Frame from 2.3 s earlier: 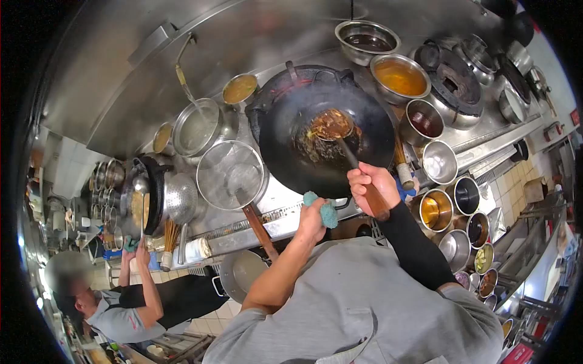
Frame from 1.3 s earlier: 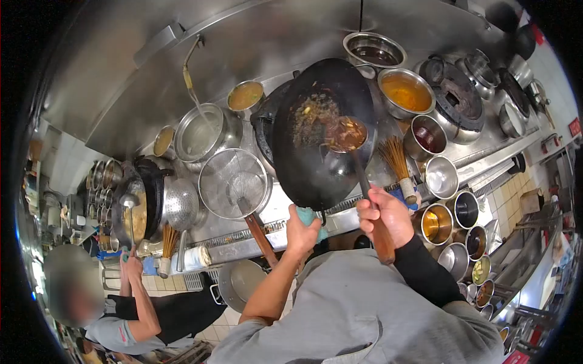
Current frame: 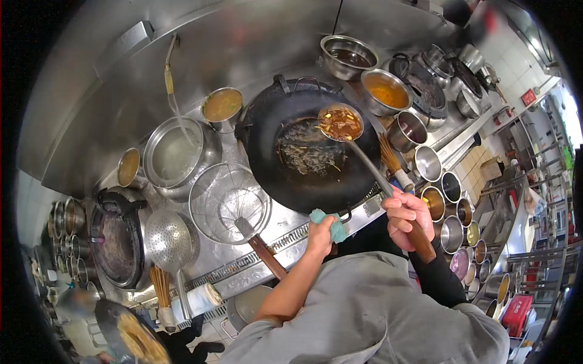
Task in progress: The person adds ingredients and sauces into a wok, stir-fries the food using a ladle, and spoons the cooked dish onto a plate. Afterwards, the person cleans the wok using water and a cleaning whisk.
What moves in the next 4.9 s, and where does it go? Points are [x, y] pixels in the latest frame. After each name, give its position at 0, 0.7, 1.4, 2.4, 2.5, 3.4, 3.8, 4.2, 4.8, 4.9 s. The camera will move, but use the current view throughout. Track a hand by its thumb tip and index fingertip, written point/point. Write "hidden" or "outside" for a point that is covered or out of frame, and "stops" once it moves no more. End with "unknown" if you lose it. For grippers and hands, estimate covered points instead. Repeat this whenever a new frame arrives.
black wok: [312, 151] [317, 129] [349, 122] stops
steel ladle with wooden handle: [366, 161] [431, 160] [499, 331] [475, 357] [475, 357] [474, 358] [471, 360] [474, 363] [473, 357] [473, 356]
green cloth: [330, 225] [346, 200] [370, 180] [371, 175] stops
brown stir-fried food: [340, 124] [381, 116] [502, 296] [479, 342] [478, 342] [476, 340] [475, 339] stops
left hand: [335, 216]/[332, 214] [345, 186]/[348, 187] [373, 169]/[375, 174] [374, 162]/[377, 171] [374, 161]/[376, 169] [375, 164]/[378, 171] [377, 164]/[378, 171] [378, 163]/[380, 170] [375, 160]/[378, 167] [374, 160]/[378, 165]
right hand: [399, 191]/[394, 184] [449, 205]/[439, 186] [482, 354]/[483, 343] [466, 363]/[465, 361] [466, 363]/[464, 361] [465, 361]/[463, 361] [463, 363]/[461, 363] outside [462, 362]/[461, 361] [461, 361]/[461, 362]

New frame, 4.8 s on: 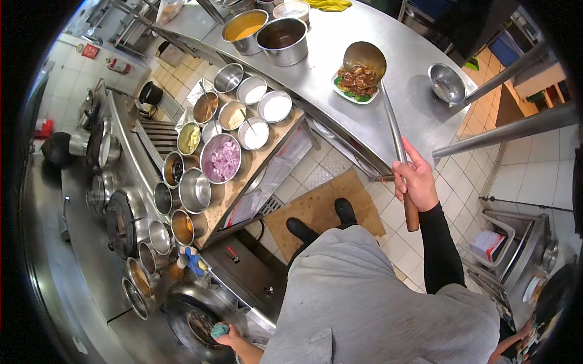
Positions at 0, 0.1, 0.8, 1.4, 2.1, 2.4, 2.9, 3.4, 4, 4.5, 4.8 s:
black wok: [198, 323] [199, 324] [198, 324] [198, 323] [202, 331] [209, 339] [223, 337] stops
steel ladle with wooden handle: [391, 116] [389, 116] [398, 108] [393, 111] [385, 124] [313, 194] [184, 336] outside outside outside outside
green cloth: [220, 329] [219, 330] [220, 332] [221, 333] [225, 338] [230, 344] [244, 346] [301, 359] [302, 357] outside outside
left hand: [210, 331]/[212, 328] [210, 333]/[212, 330] [210, 333]/[212, 330] [211, 335]/[212, 330] [215, 340]/[214, 335] [226, 349]/[225, 346] [237, 351]/[239, 344] [297, 361]/[300, 360] [298, 360]/[299, 357] outside outside
right hand: [397, 165]/[401, 140] [396, 166]/[402, 139] [402, 159]/[412, 130] [399, 166]/[408, 142] [384, 174]/[380, 162] [340, 245]/[336, 240] [230, 343]/[220, 334] outside outside outside outside

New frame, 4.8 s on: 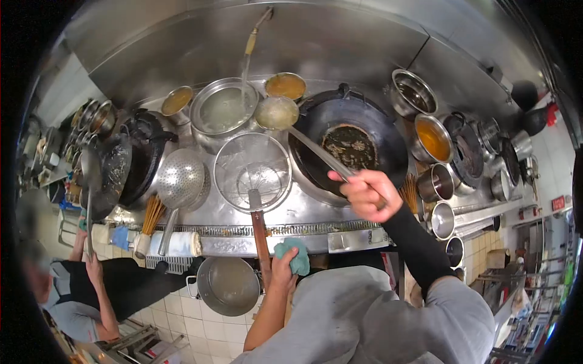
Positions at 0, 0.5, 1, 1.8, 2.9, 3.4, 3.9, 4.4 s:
steel ladle with wooden handle: [312, 146] [391, 187] [399, 140] [245, 128] [392, 171] [405, 181] [393, 184] [374, 181]
green cloth: [292, 255] [303, 238] [285, 260] [278, 296] [358, 217] [401, 204] [375, 220] [376, 235]
bamboo cleaning whisk: [410, 193] [410, 193] [410, 193] [410, 193] [410, 193] [416, 193] [419, 199] [365, 161]
left hand: [294, 249]/[294, 245] [300, 233]/[307, 231] [282, 252]/[285, 247] [274, 291]/[275, 285] [346, 200]/[371, 197] [394, 189]/[415, 191] [369, 205]/[391, 206] [383, 226]/[376, 229]
right hand: [352, 176]/[335, 175] [414, 236]/[406, 230] [404, 200]/[406, 195] [246, 158]/[247, 161] [411, 208]/[409, 207] [427, 212]/[430, 206] [447, 220]/[449, 203] [405, 172]/[403, 168]

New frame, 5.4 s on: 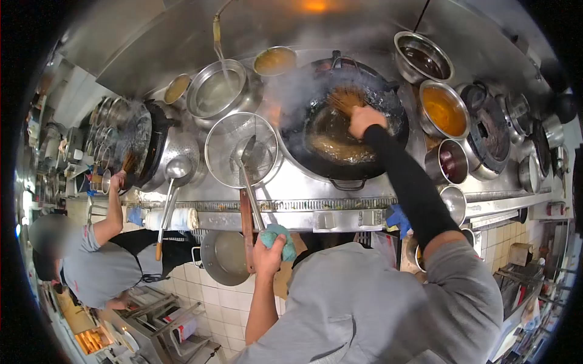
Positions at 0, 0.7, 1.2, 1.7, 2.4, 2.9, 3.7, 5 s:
steel ladle with wooden handle: [250, 191] [257, 200] [257, 200] [253, 199] [256, 196] [267, 181] stops
green cloth: [279, 241] [287, 250] [289, 248] [272, 240] [284, 239] [272, 252] [286, 256] [293, 240]
bamboo cleaning whisk: [349, 103] [330, 110] [373, 118] [364, 157] [368, 158] [346, 150] [369, 149] [376, 150]
left hand: [282, 237]/[279, 235] [294, 247]/[276, 241] [295, 246]/[278, 241] [260, 236]/[271, 232] [284, 234]/[281, 236] [273, 248]/[265, 242] [290, 252]/[281, 246] [297, 236]/[290, 229]
right hand: [357, 121]/[360, 120] [339, 129]/[342, 124] [383, 133]/[387, 129] [381, 175]/[381, 164] [383, 173]/[381, 164] [363, 170]/[362, 160] [388, 164]/[390, 162] [394, 166]/[396, 157]

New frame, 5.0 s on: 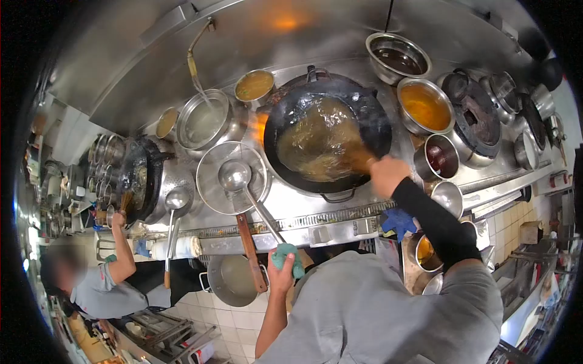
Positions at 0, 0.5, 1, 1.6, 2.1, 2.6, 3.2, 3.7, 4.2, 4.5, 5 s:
black wok: [327, 137] [327, 137] [327, 137] [327, 137] [326, 134] [329, 133] [323, 134] [325, 135] [336, 120] [349, 114] [357, 115]
green cloth: [288, 259] [291, 259] [284, 261] [284, 259] [335, 205] [329, 204] [317, 206] [316, 218] [327, 204] [338, 197] [333, 196]
bamboo cleaning whisk: [362, 161] [303, 144] [294, 108] [296, 147] [310, 148] [338, 107] [412, 169] [419, 185] [391, 176] [380, 176] [352, 162]
left hand: [291, 255]/[285, 249] [299, 257]/[291, 250] [290, 259]/[281, 252] [284, 252]/[285, 247] [323, 185]/[338, 194] [328, 190]/[331, 192] [316, 194]/[319, 196] [319, 209]/[314, 204] [333, 196]/[312, 185] [347, 192]/[326, 181] [344, 197]/[325, 180]
right hand: [377, 176]/[378, 167] [319, 160]/[323, 154] [298, 130]/[304, 127] [310, 162]/[313, 156] [327, 167]/[328, 160] [350, 124]/[349, 120] [419, 204]/[427, 184] [431, 204]/[427, 194] [410, 206]/[405, 191] [402, 210]/[401, 190] [378, 199]/[377, 175]

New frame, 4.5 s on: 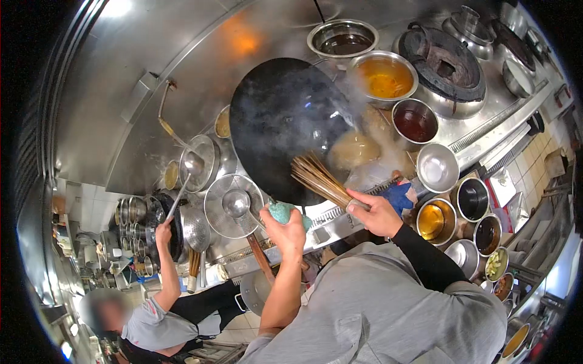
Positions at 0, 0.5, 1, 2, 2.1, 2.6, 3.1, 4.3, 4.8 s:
black wok: [293, 133] [299, 131] [287, 153] [291, 156] [289, 160] stops
steel ladle with wooden handle: [254, 218] [254, 218] [254, 218] [254, 218] [254, 218] [254, 218] [240, 227] [230, 210] [309, 202]
green cloth: [286, 215] [282, 215] [281, 231] [307, 221] [302, 236] [263, 290] [271, 307] [254, 289] [277, 274]
bamboo cleaning whisk: [326, 183] [296, 179] [319, 198] [380, 182] [376, 185] [370, 191] stops
wire mesh strainer with wooden handle: [233, 207] [233, 207] [233, 207] [233, 207] [233, 207] [233, 207] [233, 207] [233, 207] [230, 226]
left hand: [292, 208]/[274, 204] [292, 214]/[272, 204] [284, 224]/[272, 220] [301, 213]/[301, 213] [297, 227]/[299, 226] [258, 285]/[260, 284] [268, 301]/[272, 297] [250, 287]/[253, 281] [275, 267]/[278, 267]
right hand: [352, 209]/[350, 189] [321, 206]/[319, 185] [344, 217]/[336, 201] [386, 210]/[389, 193] [383, 211]/[388, 194] [304, 278]/[305, 278] [254, 270]/[252, 265] [230, 241]/[225, 242] [320, 260]/[314, 250]

